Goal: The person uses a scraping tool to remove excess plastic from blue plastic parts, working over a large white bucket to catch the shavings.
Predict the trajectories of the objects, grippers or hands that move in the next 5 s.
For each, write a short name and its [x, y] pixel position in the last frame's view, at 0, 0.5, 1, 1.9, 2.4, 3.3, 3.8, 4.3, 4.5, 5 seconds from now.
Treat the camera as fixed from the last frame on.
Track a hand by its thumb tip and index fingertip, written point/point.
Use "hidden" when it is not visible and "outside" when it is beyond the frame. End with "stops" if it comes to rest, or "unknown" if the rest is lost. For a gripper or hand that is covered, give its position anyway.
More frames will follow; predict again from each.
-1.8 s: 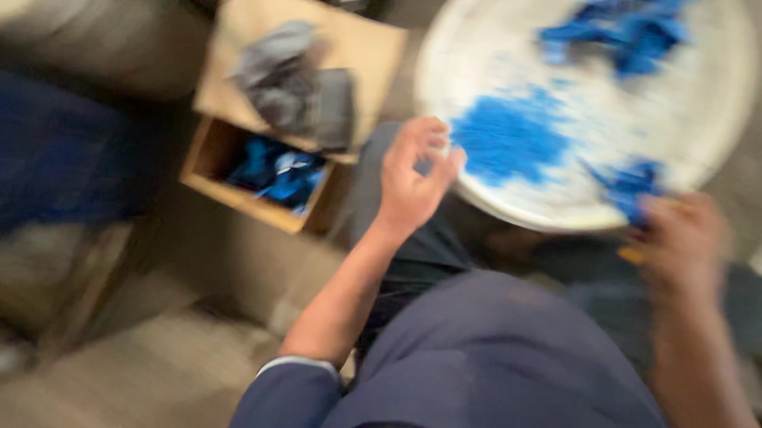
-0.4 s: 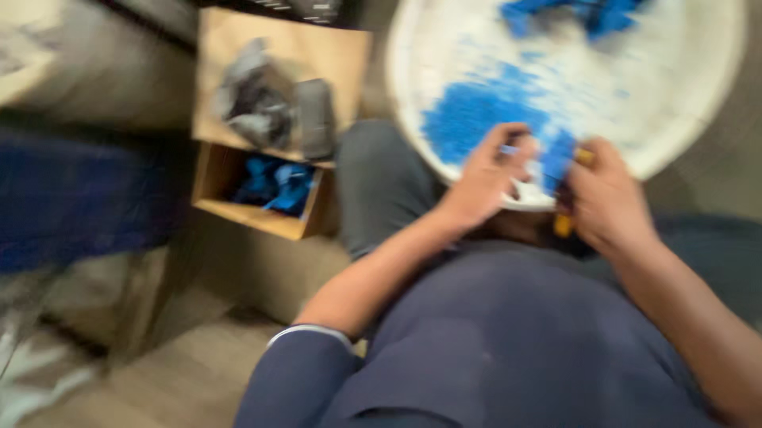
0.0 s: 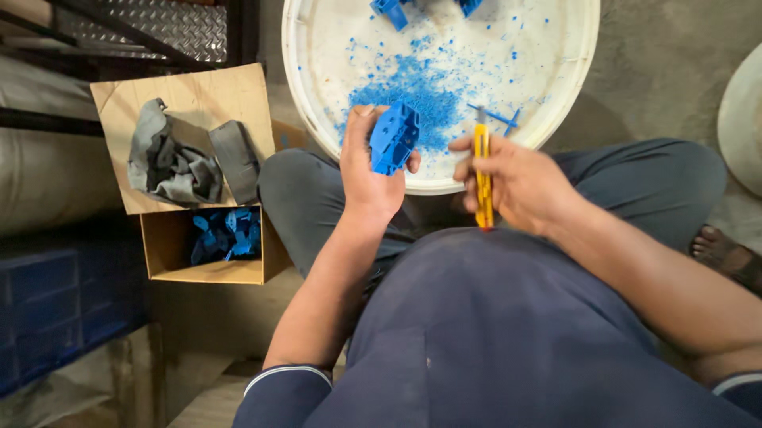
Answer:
yellow utility knife: [483, 172] [452, 162] [445, 170] [452, 162] [451, 164] [452, 171] [456, 140] [445, 174] [441, 176] [440, 182]
blue plastic housing: [394, 138] [415, 141] [421, 145] [419, 148] [418, 146] [413, 146] [417, 137] [411, 150] [416, 153] [417, 155]
left hand: [367, 113]/[384, 122] [404, 119]/[396, 122] [409, 123]/[398, 128] [405, 126]/[398, 131] [403, 128]/[396, 132] [401, 127]/[396, 126] [399, 122]/[401, 108] [402, 128]/[397, 132] [409, 132]/[401, 136] [409, 135]/[399, 139]
right hand: [476, 156]/[455, 149] [462, 179]/[458, 170] [454, 184]/[450, 183] [460, 187]/[458, 174] [462, 184]/[459, 169] [457, 192]/[451, 171] [459, 163]/[447, 155] [454, 189]/[450, 176] [449, 192]/[453, 185] [447, 197]/[445, 195]

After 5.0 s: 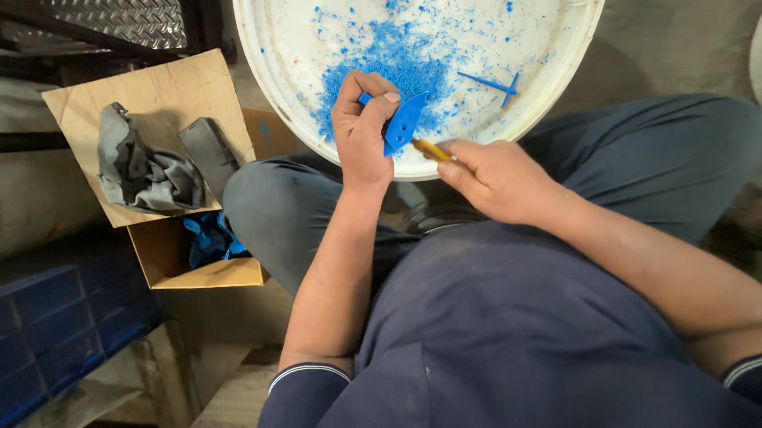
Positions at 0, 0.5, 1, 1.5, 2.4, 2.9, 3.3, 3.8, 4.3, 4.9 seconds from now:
yellow utility knife: [432, 151] [434, 151] [438, 138] [442, 94] [468, 115] [449, 153] [447, 158] [444, 148] [444, 147] [451, 135]
blue plastic housing: [402, 122] [406, 125] [406, 116] [412, 105] [405, 112] [415, 140] [422, 148] [420, 141] stops
left hand: [391, 99]/[380, 106] [396, 100]/[385, 109] [392, 94]/[383, 102] [390, 90]/[395, 89] [438, 142]/[409, 96] [441, 174]/[432, 119] [441, 186]/[442, 137] [456, 167]/[440, 125] [459, 161]/[437, 122] [465, 160]/[430, 113]
right hand: [441, 169]/[439, 165] [442, 170]/[441, 160] [446, 161]/[451, 150] [437, 124]/[444, 131] [477, 125]/[459, 122] [460, 163]/[454, 144] [454, 170]/[459, 148] [457, 158]/[456, 140] [461, 156]/[454, 137] [465, 149]/[461, 134]

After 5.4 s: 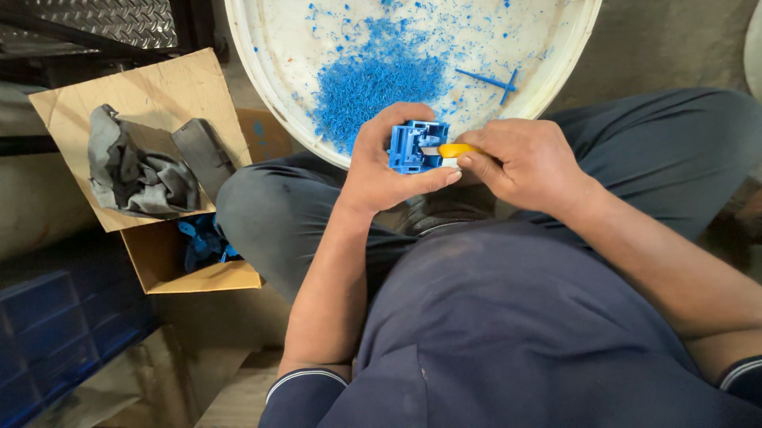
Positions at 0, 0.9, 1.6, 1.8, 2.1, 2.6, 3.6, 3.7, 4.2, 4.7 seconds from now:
left hand: [453, 174]/[431, 123] [455, 168]/[432, 124] [440, 158]/[435, 121] [440, 160]/[437, 122] [441, 160]/[437, 122] [440, 160]/[436, 123] [441, 161]/[437, 122] [441, 161]/[438, 122] [431, 170]/[425, 132] [429, 157]/[424, 126]
right hand: [463, 159]/[461, 144] [458, 154]/[458, 139] [461, 147]/[471, 151] [459, 147]/[469, 151] [459, 147]/[471, 151] [461, 149]/[471, 153] [458, 148]/[471, 154] [458, 148]/[472, 155] [454, 159]/[461, 163] [451, 154]/[452, 150]

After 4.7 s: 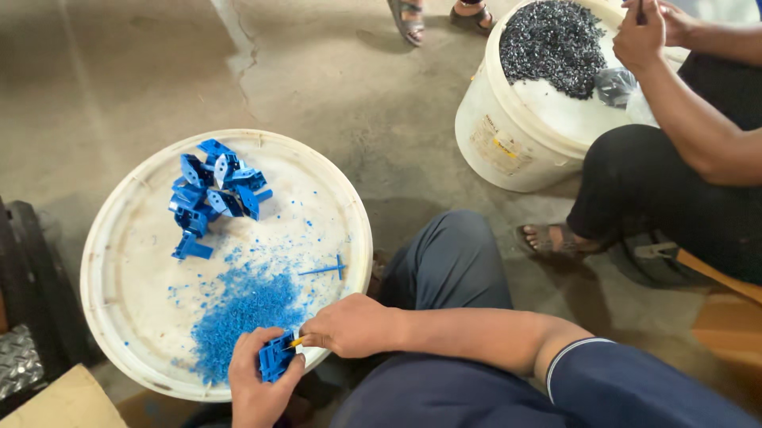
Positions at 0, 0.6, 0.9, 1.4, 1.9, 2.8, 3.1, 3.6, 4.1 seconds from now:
yellow utility knife: [298, 341] [290, 329] [300, 321] [300, 330] [305, 321] [300, 329] [303, 333] [309, 328] [313, 336]
blue plastic housing: [276, 357] [271, 345] [279, 342] [285, 346] [274, 342] [276, 343] [282, 346] [281, 342] [287, 345]
left hand: [297, 355]/[280, 336] [303, 335]/[270, 324] [311, 334]/[274, 320] [315, 335]/[277, 323] [306, 334]/[274, 321] [312, 340]/[278, 323] [314, 343]/[280, 325] [310, 347]/[284, 322] [314, 355]/[293, 325]
right hand: [308, 346]/[311, 340] [311, 329]/[287, 318] [313, 319]/[314, 319] [317, 327]/[317, 330] [313, 327]/[309, 325] [319, 329]/[298, 320] [312, 333]/[311, 329] [314, 332]/[309, 325] [319, 341]/[313, 326]

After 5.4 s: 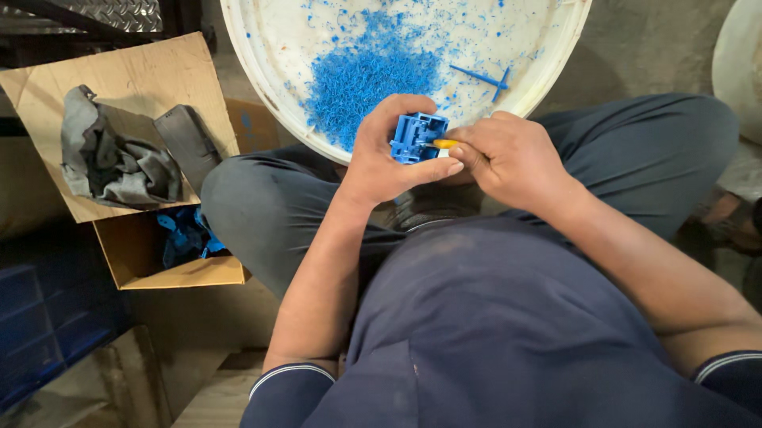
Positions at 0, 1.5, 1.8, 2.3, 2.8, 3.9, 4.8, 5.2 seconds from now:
yellow utility knife: [445, 144] [516, 100] [522, 86] [536, 56] [500, 92] [482, 103] [490, 121] [487, 125]
blue plastic housing: [418, 138] [463, 107] [462, 96] [460, 77] [433, 100] [451, 120] [456, 129] [453, 129]
left hand: [454, 164]/[431, 110] [476, 125]/[463, 69] [587, 65]/[592, 3] [445, 112]/[436, 68] [402, 75]/[426, 57] [448, 91]/[454, 80] [458, 100]/[459, 97] [455, 98]/[458, 95]
right hand: [457, 149]/[452, 137] [503, 125]/[496, 106] [487, 124]/[474, 100] [494, 94]/[489, 64] [454, 121]/[451, 82] [487, 112]/[469, 96] [456, 138]/[493, 124] [455, 137]/[493, 132]

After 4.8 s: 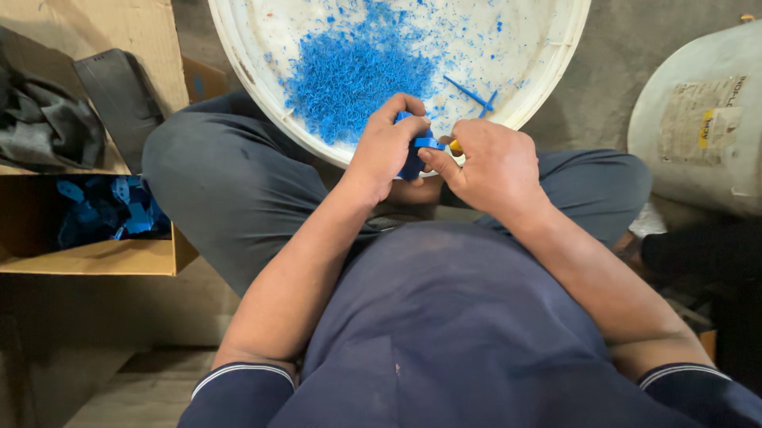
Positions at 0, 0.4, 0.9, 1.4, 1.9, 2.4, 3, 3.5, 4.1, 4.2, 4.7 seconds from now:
yellow utility knife: [455, 146] [451, 150] [455, 139] [449, 154] [471, 125] [476, 144] [478, 91] outside [474, 125] [496, 120] [479, 127]
blue plastic housing: [418, 149] [415, 148] [417, 127] [413, 128] outside [126, 203] hidden hidden hidden hidden hidden
blue plastic housing: outside outside outside outside outside outside outside outside [417, 54] [420, 78] [419, 137]
left hand: [424, 120]/[425, 118] [422, 118]/[424, 115] [407, 112]/[399, 77] [418, 121]/[400, 79] outside [141, 190]/[118, 192] [403, 11]/outside outside [413, 39]/[422, 25] [424, 68]/[430, 50] [446, 138]/[440, 118]
right hand: [421, 158]/[456, 149] [420, 156]/[454, 157] [420, 167]/[451, 148] [424, 162]/[453, 167] [457, 134]/[462, 137] [454, 150]/[462, 152] [456, 105]/[463, 97] outside [447, 128]/[454, 89] [465, 127]/[474, 91] [457, 128]/[458, 111]

